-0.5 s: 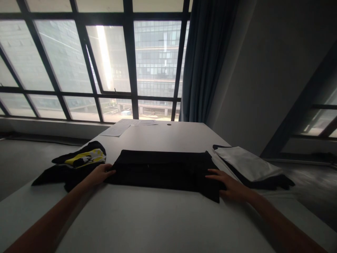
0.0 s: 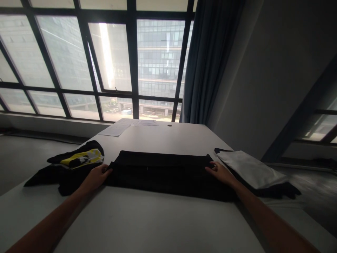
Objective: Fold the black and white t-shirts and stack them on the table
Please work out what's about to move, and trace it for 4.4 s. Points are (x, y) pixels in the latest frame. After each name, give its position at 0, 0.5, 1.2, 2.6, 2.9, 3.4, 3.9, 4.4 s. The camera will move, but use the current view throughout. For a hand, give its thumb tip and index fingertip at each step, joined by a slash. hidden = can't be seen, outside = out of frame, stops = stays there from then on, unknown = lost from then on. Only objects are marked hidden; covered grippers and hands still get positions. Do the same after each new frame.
plain black t-shirt: (164, 174) (162, 172) (158, 166) (176, 167) (179, 171) (178, 180) (173, 170) (173, 171)
left hand: (113, 169)/(111, 170) (111, 171)/(109, 168) (126, 172)/(123, 168) (158, 202)/(160, 192) (150, 193)/(161, 191) (153, 207)/(157, 209) (155, 171)/(153, 167) (154, 187)/(155, 184)
right hand: (207, 167)/(208, 164) (205, 165)/(204, 162) (188, 164)/(191, 158) (189, 178)/(188, 169) (214, 194)/(199, 185) (209, 203)/(204, 205) (195, 175)/(194, 168) (195, 183)/(192, 178)

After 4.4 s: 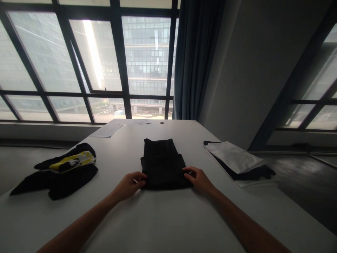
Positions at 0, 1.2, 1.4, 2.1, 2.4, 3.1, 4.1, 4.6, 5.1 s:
plain black t-shirt: (163, 165) (164, 170) (164, 169) (160, 168) (156, 171) (154, 172) (165, 172) (175, 174) (179, 139)
left hand: (146, 182)/(146, 179) (144, 165)/(146, 160) (138, 176)/(146, 167) (140, 161)/(141, 159) (144, 169)/(145, 166) (147, 169)/(141, 161) (136, 182)/(139, 173) stops
right hand: (184, 174)/(182, 170) (183, 162)/(179, 158) (191, 173)/(181, 165) (180, 157)/(179, 155) (168, 165)/(168, 158) (163, 171)/(164, 162) (183, 154)/(187, 155) (176, 185)/(178, 174) (183, 145)/(184, 145)

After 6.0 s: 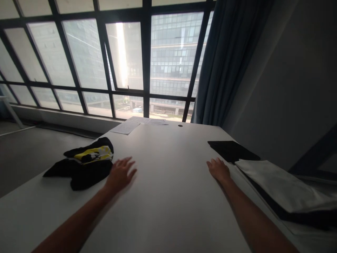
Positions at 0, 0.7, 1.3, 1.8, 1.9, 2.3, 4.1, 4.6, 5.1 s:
black t-shirt with yellow and white print: (85, 163) (120, 172) (143, 171) (159, 186) (161, 187) (165, 201) (173, 215) (163, 175) (167, 195)
left hand: (134, 171)/(135, 164) (148, 203)/(153, 202) (126, 180)/(129, 180) (132, 177)/(132, 166) (129, 178)/(134, 168) (125, 191)/(127, 185) (105, 143)/(113, 140) (134, 179)/(133, 166) (128, 175)/(127, 174)
right hand: (209, 162)/(211, 163) (178, 172)/(175, 162) (162, 166)/(164, 165) (196, 178)/(199, 164) (202, 185)/(204, 173) (221, 202)/(224, 202) (247, 155)/(241, 158) (203, 192)/(202, 175) (210, 190)/(211, 187)

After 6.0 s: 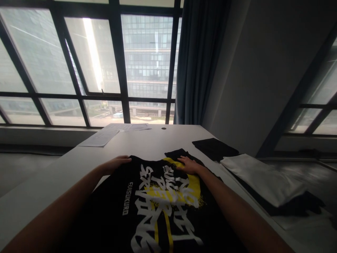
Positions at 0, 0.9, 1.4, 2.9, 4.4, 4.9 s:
black t-shirt with yellow and white print: (157, 200) (158, 192) (157, 191) (153, 215) (149, 206) (144, 197)
left hand: (133, 162)/(133, 163) (128, 166)/(127, 158) (117, 190)/(119, 179) (95, 152)/(94, 151) (74, 249)/(90, 212) outside/(92, 214)
right hand: (176, 168)/(177, 158) (175, 156)/(179, 151) (194, 186)/(191, 178) (202, 158)/(201, 157) (195, 195)/(193, 192) (175, 151)/(176, 148)

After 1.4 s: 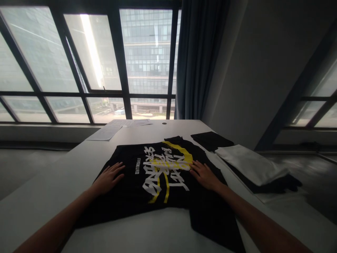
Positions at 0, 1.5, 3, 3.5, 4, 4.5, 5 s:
black t-shirt with yellow and white print: (158, 176) (155, 192) (151, 186) (147, 181) (153, 173) (153, 179) (153, 186)
left hand: (124, 175)/(125, 167) (105, 142)/(103, 142) (94, 216)/(104, 192) (92, 222)/(104, 193) (108, 198)/(113, 180) (94, 205)/(101, 200) (84, 216)/(88, 214)
right hand: (190, 172)/(188, 166) (197, 146)/(196, 146) (189, 176)/(189, 175) (174, 143)/(175, 141) (188, 169)/(186, 161) (220, 208)/(207, 197) (229, 226)/(224, 218)

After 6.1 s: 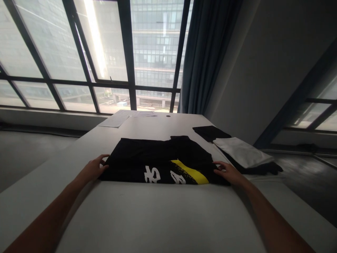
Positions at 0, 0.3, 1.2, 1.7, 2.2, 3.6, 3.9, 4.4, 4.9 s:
black t-shirt with yellow and white print: (161, 162) (161, 162) (158, 164) (155, 166) (158, 166) (150, 153) (148, 151) (152, 149) (168, 159)
left hand: (109, 165)/(110, 156) (106, 166)/(108, 158) (130, 152)/(131, 149) (127, 142)/(131, 139) (113, 154)/(120, 151) (122, 163)/(123, 155) (125, 164)/(125, 157) (136, 170)/(139, 162) (153, 196)/(158, 181)
right hand: (213, 170)/(212, 164) (216, 172)/(212, 164) (189, 144)/(188, 143) (185, 140)/(182, 135) (199, 167)/(193, 158) (170, 146)/(176, 141) (163, 147)/(169, 143) (165, 145)/(163, 138) (182, 164)/(178, 162)

